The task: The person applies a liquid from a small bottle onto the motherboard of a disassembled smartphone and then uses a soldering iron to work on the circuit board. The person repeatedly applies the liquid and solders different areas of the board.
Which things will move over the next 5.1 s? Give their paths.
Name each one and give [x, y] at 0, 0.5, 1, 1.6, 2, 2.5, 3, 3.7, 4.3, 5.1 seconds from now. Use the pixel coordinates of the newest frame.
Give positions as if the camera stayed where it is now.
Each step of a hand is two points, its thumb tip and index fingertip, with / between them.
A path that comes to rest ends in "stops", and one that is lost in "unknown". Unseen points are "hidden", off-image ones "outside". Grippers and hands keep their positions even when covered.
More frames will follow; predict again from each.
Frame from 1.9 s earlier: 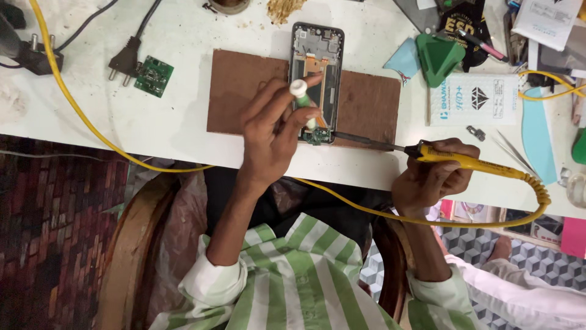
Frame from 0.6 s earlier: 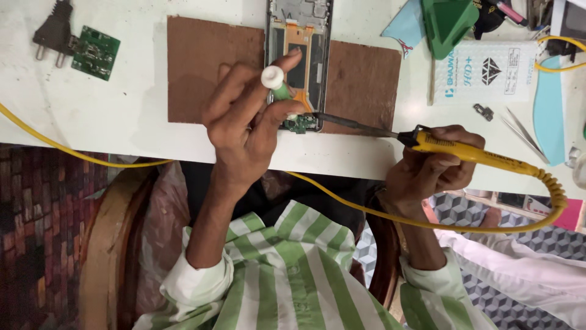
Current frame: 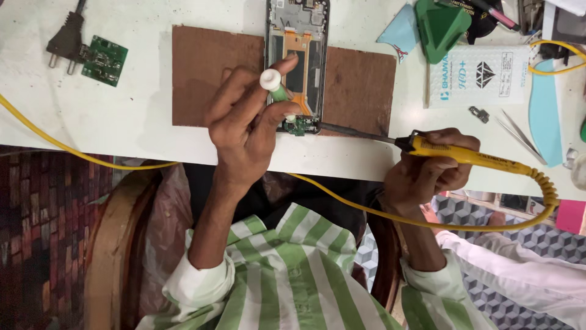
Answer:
yellow soldering iron: [438, 151] [433, 152] [442, 155] [431, 154] [433, 155] [435, 159] [438, 150] [443, 146] [442, 144] [441, 140]
left hand: [301, 102]/[289, 61] [306, 104]/[292, 63] [298, 101]/[292, 67] [304, 106]/[296, 71] [302, 109]/[292, 78] [298, 109]/[288, 74] [299, 107]/[288, 68] [289, 104]/[284, 78] [286, 98]/[283, 74] [290, 96]/[281, 69]
right hand: [457, 163]/[438, 141] [448, 163]/[431, 143] [462, 174]/[444, 146] [444, 171]/[427, 150] [446, 172]/[425, 165] [450, 172]/[428, 161] [451, 165]/[437, 140] [462, 162]/[443, 136] [461, 159]/[443, 134] [455, 155]/[442, 132]

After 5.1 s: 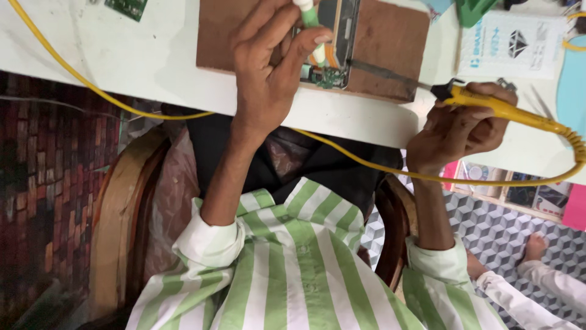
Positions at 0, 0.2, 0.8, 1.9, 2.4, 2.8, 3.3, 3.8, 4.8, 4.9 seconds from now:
green and white screwdriver: [310, 20] [313, 22] [311, 17] outside outside outside outside outside outside outside
left hand: [325, 33]/[319, 1] [330, 31]/outside [328, 27]/outside outside outside outside [336, 0]/outside outside outside outside
right hand: [491, 113]/[474, 94] [494, 112]/[474, 92] [487, 113]/[471, 93] [486, 97]/[472, 79] [495, 101]/[474, 84] [486, 101]/[466, 88] [483, 104]/[463, 91] [483, 103]/[461, 92] [486, 98]/[472, 83] [485, 96]/[471, 84]

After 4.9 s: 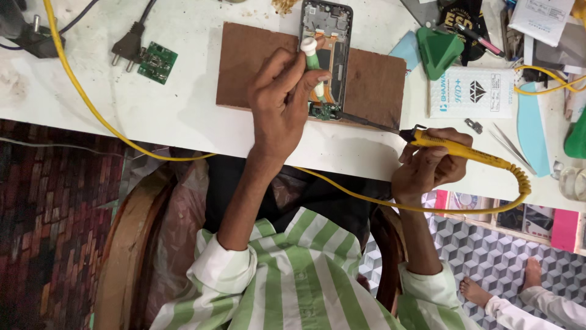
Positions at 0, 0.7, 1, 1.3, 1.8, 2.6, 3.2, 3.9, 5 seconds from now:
yellow soldering iron: [435, 142] [436, 145] [442, 145] [437, 145] [437, 146] [500, 31] [410, 3] outside [395, 9]
right hand: [444, 146]/[434, 135] [445, 148]/[433, 135] [450, 149]/[438, 136] [445, 148]/[434, 134] [445, 148]/[434, 136] [487, 30]/[513, 1] [394, 11]/outside [396, 4]/outside [383, 16]/outside

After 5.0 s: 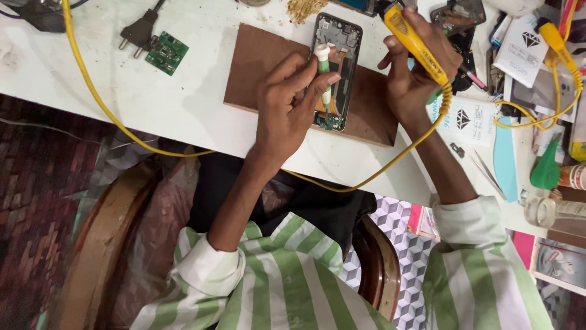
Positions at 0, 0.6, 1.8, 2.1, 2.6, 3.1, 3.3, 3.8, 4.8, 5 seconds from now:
yellow soldering iron: [405, 32] [356, 3] [496, 162] [446, 167] [432, 172] [429, 168] [428, 168] stops
left hand: [334, 78]/[329, 56] [341, 81]/[337, 55] [335, 76]/[330, 59] [336, 78]/[337, 51] [336, 77]/[336, 51] [333, 79]/[331, 56] [334, 81]/[330, 61] [332, 80]/[325, 57] [340, 79]/[322, 63] [340, 83]/[317, 59]
right hand: [393, 36]/[406, 12] [342, 17]/outside [496, 170]/[492, 152] [453, 170]/[442, 162] [435, 178]/[430, 165] [429, 179]/[425, 163] [430, 174]/[428, 161] [428, 172]/[425, 157] stops

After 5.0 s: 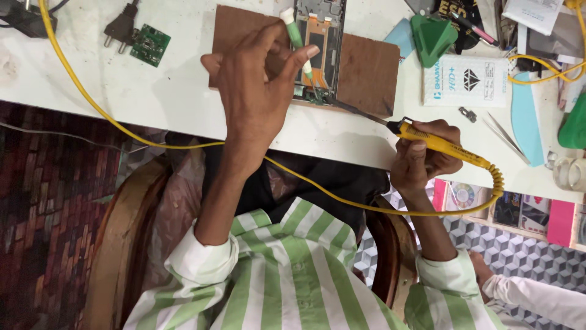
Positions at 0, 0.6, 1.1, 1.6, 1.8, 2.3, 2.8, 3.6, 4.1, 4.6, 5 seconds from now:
yellow soldering iron: [421, 138] [415, 141] [415, 140] [416, 144] [420, 143] [416, 144] [417, 145] [410, 153] stops
green and white screwdriver: [296, 36] [292, 57] stops
left hand: [316, 50]/[290, 28] [329, 223]/[316, 181] [281, 176]/[293, 167] [244, 169]/[240, 166] [217, 162]/[206, 157] [190, 163]/[199, 160] [155, 167]/[155, 157] [75, 222]/[63, 220] [54, 243]/[37, 244] [59, 237]/[39, 232] [64, 236]/[52, 230]
right hand: [421, 139]/[421, 125] [416, 142]/[415, 130] [415, 141]/[413, 128] [417, 146]/[415, 134] [422, 147]/[424, 134] [417, 147]/[419, 133] [421, 148]/[422, 135] [408, 158]/[413, 144] stops

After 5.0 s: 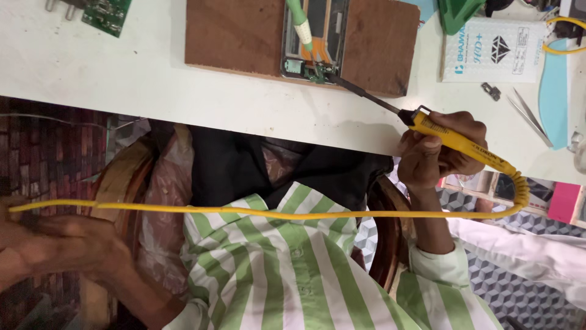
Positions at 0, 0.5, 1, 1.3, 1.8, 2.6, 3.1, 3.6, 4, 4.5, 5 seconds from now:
yellow soldering iron: [436, 131] [429, 134] [427, 135] [428, 136] [429, 139] [433, 136] [443, 139] [432, 143] [438, 141] [432, 133] [458, 124]
left hand: [48, 223]/[34, 216] [45, 214]/[36, 195] [43, 226]/[29, 210] [34, 238]/[26, 227] [94, 189]/[82, 181] [40, 231]/[40, 224] [48, 257]/[34, 253] [105, 206]/[96, 194] [166, 197]/[140, 176] [289, 263]/[278, 224] [229, 324]/[243, 281]
right hand: [435, 136]/[440, 118] [428, 138]/[433, 119] [427, 140]/[432, 120] [427, 141]/[433, 122] [429, 143]/[436, 126] [438, 140]/[443, 120] [455, 142]/[454, 119] [433, 148]/[441, 132] [436, 145]/[441, 127] [434, 131]/[437, 119] [439, 112]/[449, 106]

